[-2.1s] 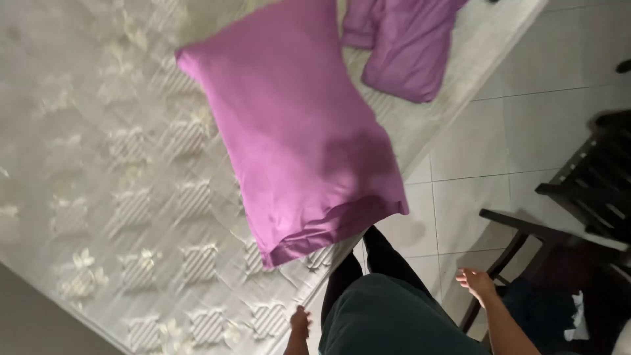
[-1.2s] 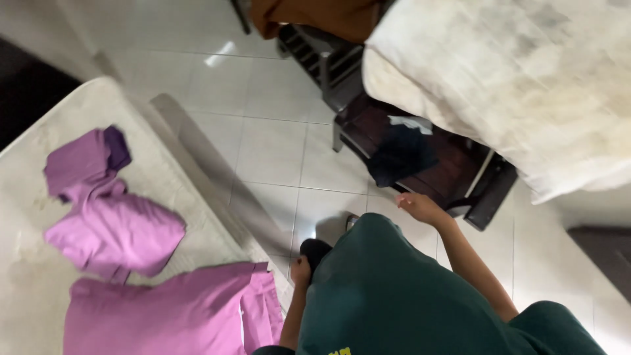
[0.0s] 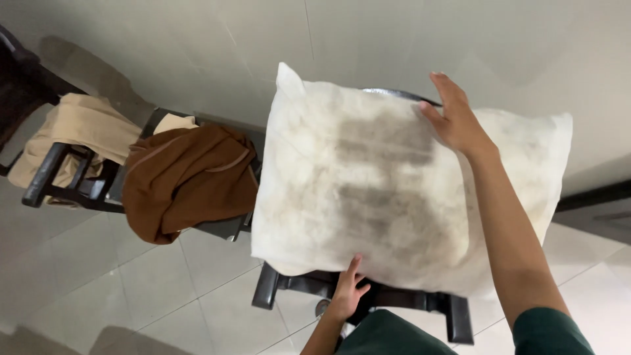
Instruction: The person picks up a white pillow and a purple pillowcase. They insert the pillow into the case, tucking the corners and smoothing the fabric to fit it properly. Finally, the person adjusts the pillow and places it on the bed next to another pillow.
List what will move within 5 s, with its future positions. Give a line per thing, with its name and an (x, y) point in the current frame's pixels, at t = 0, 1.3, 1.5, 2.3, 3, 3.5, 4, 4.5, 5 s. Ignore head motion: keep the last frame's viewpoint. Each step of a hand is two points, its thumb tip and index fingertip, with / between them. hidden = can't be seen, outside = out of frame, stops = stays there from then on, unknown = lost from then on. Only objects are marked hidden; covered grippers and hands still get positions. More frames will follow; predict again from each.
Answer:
stained white pillow: (394, 187) (380, 181) (394, 163) (367, 181) (319, 256) (323, 249) stops
left hand: (357, 258)/(362, 260) (355, 246)/(346, 248) (356, 230)/(352, 228) (336, 249)/(330, 246) (313, 294)/(320, 311) (282, 232)/(272, 250) (294, 213)/(282, 220) (251, 134)/(243, 132) (249, 118)/(254, 119)
right hand: (424, 107)/(433, 77) (392, 93)/(403, 83) (394, 76)/(406, 64) (362, 95)/(376, 101) (317, 213)/(313, 209) (299, 133)/(301, 138) (315, 107)/(316, 112) (249, 82)/(251, 69) (240, 99)/(237, 99)

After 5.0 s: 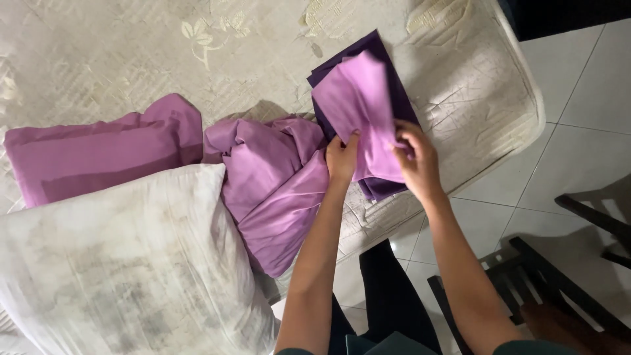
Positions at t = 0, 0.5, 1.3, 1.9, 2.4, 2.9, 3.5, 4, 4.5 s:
pink and dark purple pillowcase: (365, 113) (390, 164) (335, 315) outside outside outside outside outside outside
left hand: (358, 137)/(355, 139) (424, 256)/(422, 253) (230, 345)/(225, 336) outside outside outside outside outside outside
right hand: (392, 144)/(393, 137) (413, 222)/(423, 199) outside outside outside outside outside outside outside

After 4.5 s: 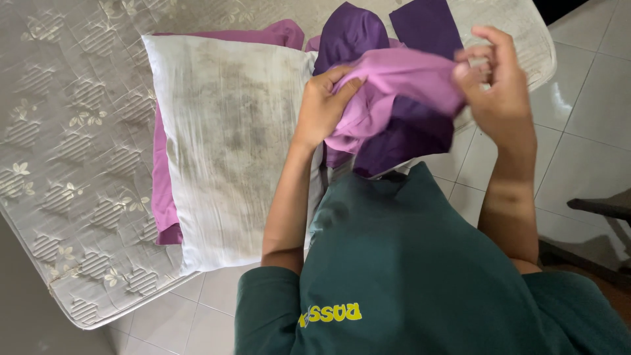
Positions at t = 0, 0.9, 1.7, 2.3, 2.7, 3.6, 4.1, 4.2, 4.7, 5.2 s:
pink and dark purple pillowcase: (394, 104) (406, 109) (411, 102) (399, 108) (416, 102) (424, 95) (421, 89) (424, 88) (428, 83) (414, 103)
left hand: (361, 82)/(362, 67) (330, 69)/(349, 68) (355, 78)/(373, 72) (350, 64)/(308, 14) (402, 116)/(380, 109) (366, 84)/(375, 89) (378, 81)/(350, 69) (401, 108)/(386, 77) (351, 76)/(366, 70) (333, 49)/(325, 48)
right hand: (459, 68)/(474, 27) (474, 55)/(456, 63) (477, 55)/(513, 33) (464, 81)/(447, 75) (471, 72)/(458, 67) (492, 52)/outside (447, 76)/(439, 73) (445, 79)/(435, 67) (534, 52)/(598, 15) (507, 51)/(482, 62)

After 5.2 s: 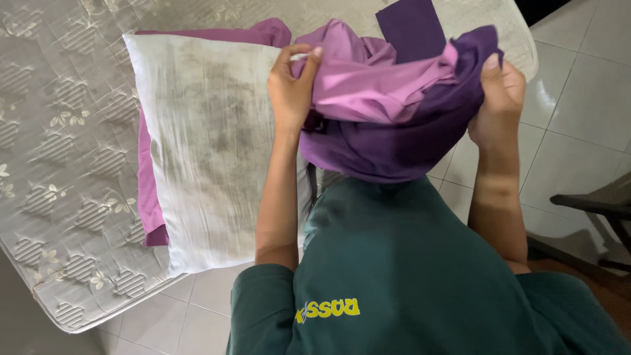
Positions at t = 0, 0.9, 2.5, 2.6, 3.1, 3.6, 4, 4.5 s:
pink and dark purple pillowcase: (399, 106) (411, 104) (455, 83) (456, 72) (447, 62) (453, 74) (411, 97) (402, 102)
left hand: (318, 52)/(311, 50) (378, 99)/(365, 83) (343, 42)/(340, 47) (335, 32)/(329, 39) (282, 29)/(284, 5) (318, 40)/(326, 37) (350, 84)/(355, 75) (388, 55)/(405, 43)
right hand: (488, 56)/(464, 67) (478, 61)/(453, 66) outside unknown

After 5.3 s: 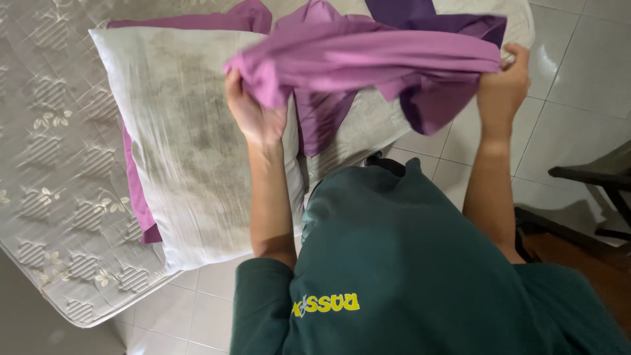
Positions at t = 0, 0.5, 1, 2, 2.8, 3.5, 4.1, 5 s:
stained white pillow: (202, 146) (202, 146) (202, 146) (202, 146) (218, 141) (312, 85) (453, 124) (418, 51)
pink and dark purple pillowcase: (385, 64) (422, 90) outside (442, 40) (442, 40) (442, 40) (442, 40) outside
left hand: (243, 63)/(244, 72) (403, 115)/(403, 134) outside (335, 156)/(329, 152) (165, 147)/(145, 162) (248, 143)/(244, 142) (378, 94)/(371, 79) (290, 15)/(286, 26)
right hand: (491, 55)/(486, 50) (433, 153)/(423, 127) outside (459, 125)/(457, 119) (268, 106)/(293, 115) (408, 87)/(413, 78) (520, 157)/(518, 150) (487, 45)/(488, 45)

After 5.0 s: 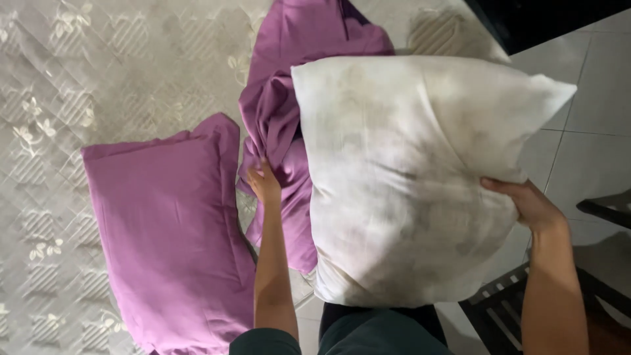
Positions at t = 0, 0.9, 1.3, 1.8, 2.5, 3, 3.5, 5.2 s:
stained white pillow: (409, 177) (440, 146) (432, 143) (429, 172) (452, 143) (448, 147) (442, 139) (393, 150)
pink and dark purple pillowcase: (301, 44) (314, 92) (314, 79) (319, 78) (323, 71) (325, 73) (328, 84) (307, 105)
left hand: (263, 161)/(261, 164) (361, 217)/(364, 219) (308, 131)/(317, 96) (379, 27)/(392, 44) (383, 75)/(391, 61) (308, 118)/(300, 104) (273, 143)/(258, 140) (344, 162)/(334, 151)
right hand: (487, 189)/(489, 169) (468, 108)/(494, 89) (433, 94)/(463, 69) (415, 163)/(422, 136) (405, 97)/(426, 88) (369, 172)/(382, 172) (453, 139)/(463, 156) (366, 163)/(376, 149)

